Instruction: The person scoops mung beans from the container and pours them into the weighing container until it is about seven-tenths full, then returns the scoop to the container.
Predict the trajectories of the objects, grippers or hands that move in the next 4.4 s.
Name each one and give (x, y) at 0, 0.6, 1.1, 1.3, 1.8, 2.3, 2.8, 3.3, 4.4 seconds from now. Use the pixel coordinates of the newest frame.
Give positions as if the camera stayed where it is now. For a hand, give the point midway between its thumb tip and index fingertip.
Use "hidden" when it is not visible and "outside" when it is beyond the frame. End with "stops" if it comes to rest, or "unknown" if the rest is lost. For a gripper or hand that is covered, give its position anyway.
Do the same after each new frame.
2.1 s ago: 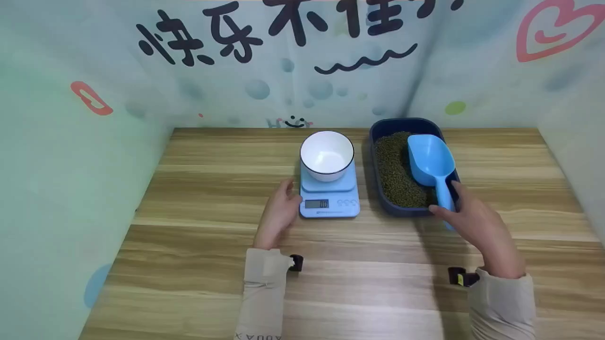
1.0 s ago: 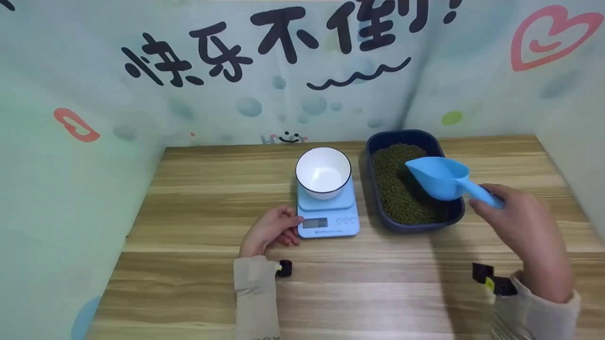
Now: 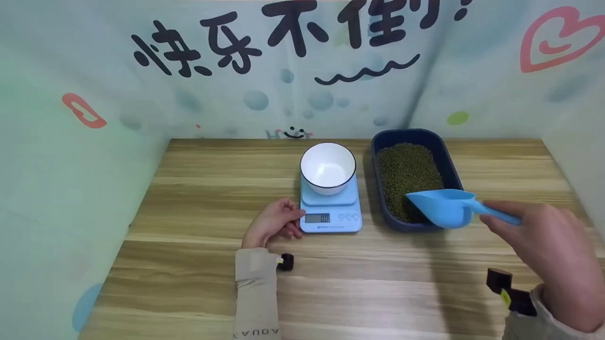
light blue plastic scoop: (452, 208) (436, 194) (420, 180) (416, 176) (411, 168) (410, 167) (411, 168) (411, 169) (442, 155)
right hand: (482, 206) (456, 190) (435, 178) (430, 175) (425, 175) (426, 178) (422, 179) (423, 182) (458, 171)

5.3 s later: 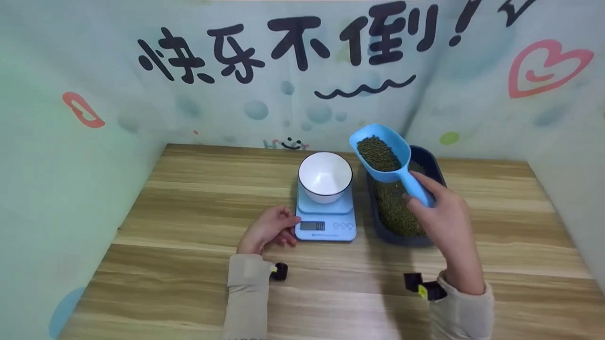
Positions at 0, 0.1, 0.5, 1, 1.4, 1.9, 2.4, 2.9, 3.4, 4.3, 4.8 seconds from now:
light blue plastic scoop: (388, 161) (383, 157) (383, 156) (374, 164) (368, 170) (363, 170) (364, 168) (364, 169) (365, 168) (363, 168) (359, 168)
right hand: (408, 177) (402, 175) (404, 168) (398, 176) (390, 178) (384, 180) (382, 179) (381, 180) (381, 180) (378, 180) (373, 182)

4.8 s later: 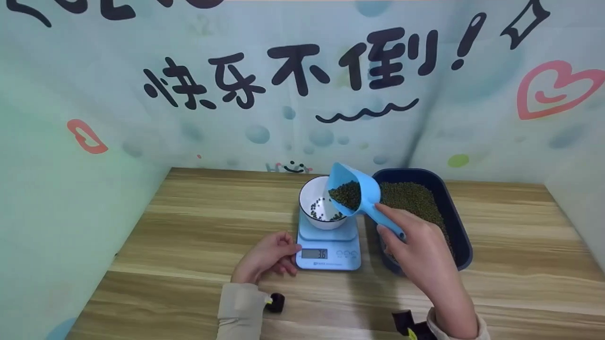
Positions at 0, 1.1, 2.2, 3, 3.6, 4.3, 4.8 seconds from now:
light blue plastic scoop: (360, 195) (357, 195) (354, 194) (352, 193) (345, 193) (348, 190) (373, 183)
right hand: (375, 210) (371, 211) (369, 212) (368, 212) (361, 213) (364, 211) (402, 197)

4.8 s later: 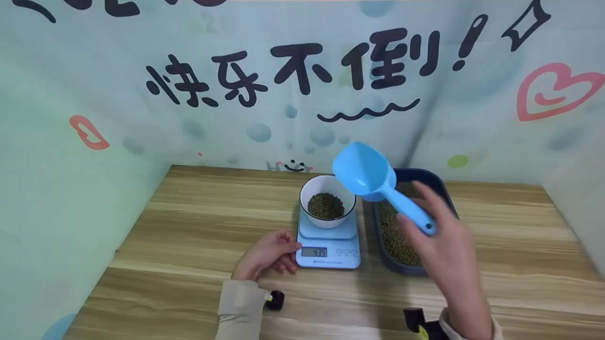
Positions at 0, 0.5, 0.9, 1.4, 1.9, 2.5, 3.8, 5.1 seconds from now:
light blue plastic scoop: (374, 181) (423, 195) (438, 205) (445, 246) (426, 241) (417, 233) (402, 208) (402, 208)
right hand: (403, 195) (455, 204) (463, 206) (473, 212) (442, 210) (430, 228) (415, 226) (420, 204)

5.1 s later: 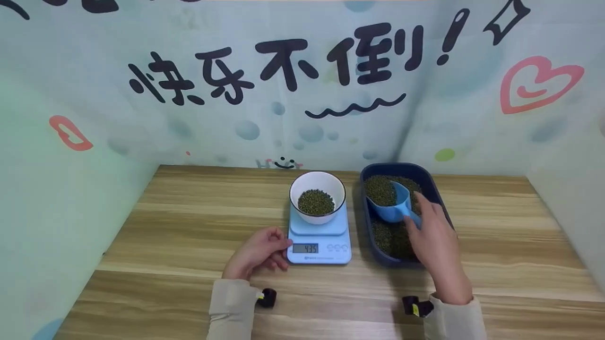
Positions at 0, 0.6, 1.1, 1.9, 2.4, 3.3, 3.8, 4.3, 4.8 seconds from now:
light blue plastic scoop: (390, 202) (390, 201) (392, 204) (402, 202) (412, 196) (423, 181) (403, 180) (376, 183) (361, 192)
right hand: (408, 197) (401, 220) (408, 223) (422, 218) (435, 213) (439, 202) (422, 200) (395, 203) (382, 209)

